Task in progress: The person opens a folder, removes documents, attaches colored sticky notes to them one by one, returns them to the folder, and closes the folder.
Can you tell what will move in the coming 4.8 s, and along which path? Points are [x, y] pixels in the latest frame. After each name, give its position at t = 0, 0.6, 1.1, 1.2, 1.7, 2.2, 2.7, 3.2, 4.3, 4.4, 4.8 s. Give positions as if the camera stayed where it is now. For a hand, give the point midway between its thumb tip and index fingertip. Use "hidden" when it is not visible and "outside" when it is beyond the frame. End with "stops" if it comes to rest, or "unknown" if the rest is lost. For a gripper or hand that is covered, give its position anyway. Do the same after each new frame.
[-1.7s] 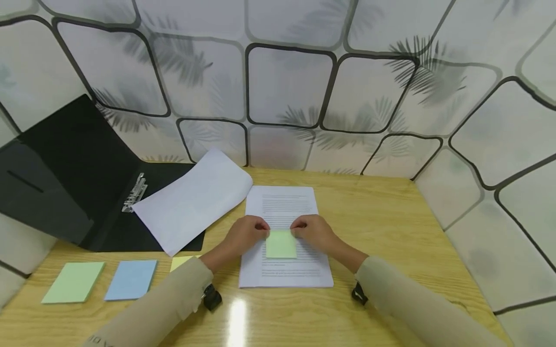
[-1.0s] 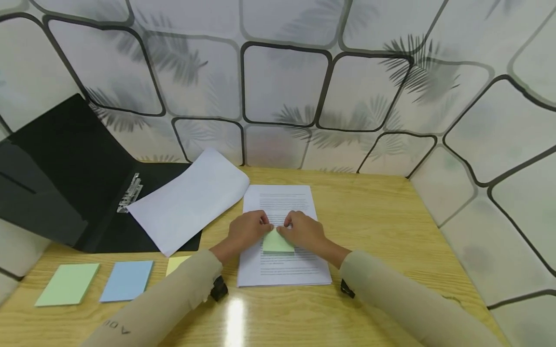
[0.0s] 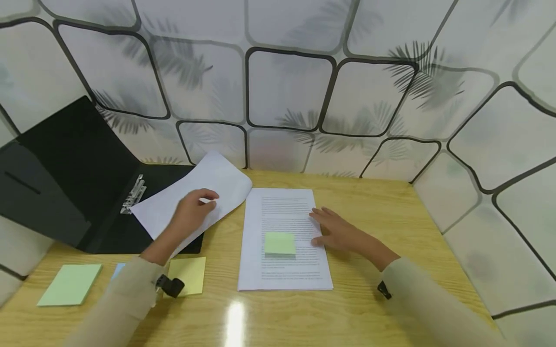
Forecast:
white sheet with yellow and blue notes: [195, 200] [195, 200] [191, 204] [191, 204] [191, 205] [200, 201] [241, 217] [274, 230] [283, 238] stops
left hand: [217, 200] [141, 199] [141, 208] [141, 209] [139, 209] [148, 183] [222, 203] [276, 231] [253, 218] [247, 218] [248, 216]

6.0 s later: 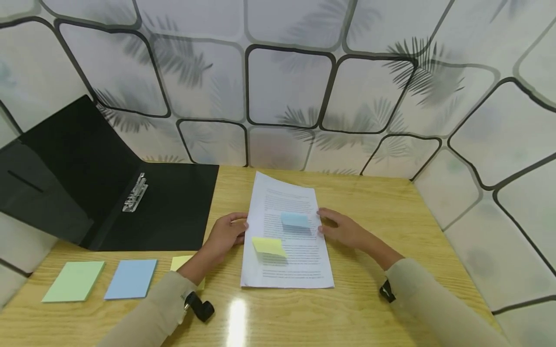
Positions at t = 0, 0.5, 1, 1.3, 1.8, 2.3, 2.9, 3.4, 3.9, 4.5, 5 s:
white sheet with yellow and blue notes: [286, 232] [282, 224] [283, 223] [286, 222] [292, 221] [293, 219] [296, 221] [295, 222] [299, 220] [309, 219] [315, 224]
stack of printed documents: [286, 234] [282, 225] [284, 223] [287, 223] [292, 222] [289, 222] [294, 225] [293, 226] [297, 223] [311, 224] [313, 226]
black clip folder: [109, 191] [109, 191] [109, 191] [109, 191] [109, 191] [109, 191] [109, 191] [129, 195] [176, 199] [217, 205] [236, 217]
left hand: [249, 218] [242, 216] [242, 215] [242, 214] [153, 207] [55, 227] [69, 220] [102, 221] [156, 222] [205, 235] [220, 252]
right hand: [317, 218] [317, 218] [316, 221] [318, 218] [325, 218] [325, 218] [328, 220] [327, 220] [331, 219] [341, 219] [345, 222]

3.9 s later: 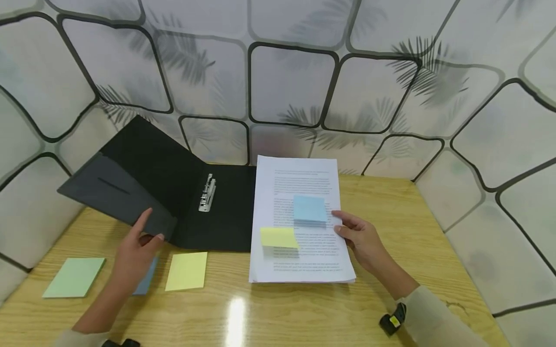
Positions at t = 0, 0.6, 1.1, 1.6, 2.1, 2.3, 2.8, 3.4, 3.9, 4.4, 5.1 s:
white sheet with yellow and blue notes: [300, 219] [311, 219] [316, 223] [315, 226] [307, 234] stops
stack of printed documents: [300, 221] [310, 221] [316, 224] [315, 227] [307, 235] stops
black clip folder: [178, 196] [218, 202] [237, 215] [244, 222] [244, 223] [244, 222] [244, 223] [244, 225] [244, 225] [244, 226] [248, 231]
left hand: [157, 219] [206, 233] [221, 250] [225, 260] [226, 260] [227, 260] [226, 261] [226, 263] [225, 263] [223, 264] [246, 217]
right hand: [332, 219] [343, 219] [347, 222] [345, 224] [337, 229] [336, 228] [338, 228] [337, 228] [334, 228] [340, 227] [335, 229]

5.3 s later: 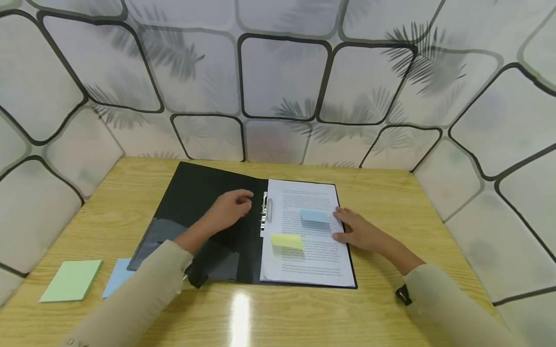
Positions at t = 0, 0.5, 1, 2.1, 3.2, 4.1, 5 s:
left hand: [252, 199] [264, 189] [266, 201] [265, 210] [265, 217] [174, 212] [172, 209]

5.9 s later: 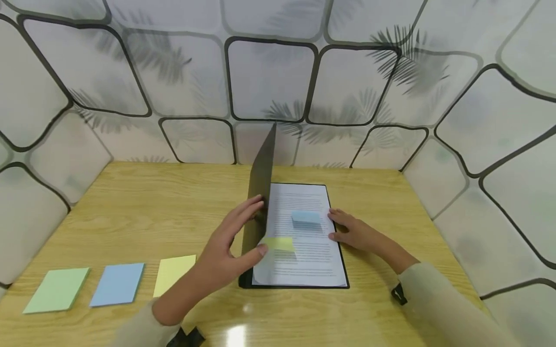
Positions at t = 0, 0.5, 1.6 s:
black clip folder: [269, 222] [290, 217] [295, 231]
left hand: [265, 224] [295, 250] [312, 275]

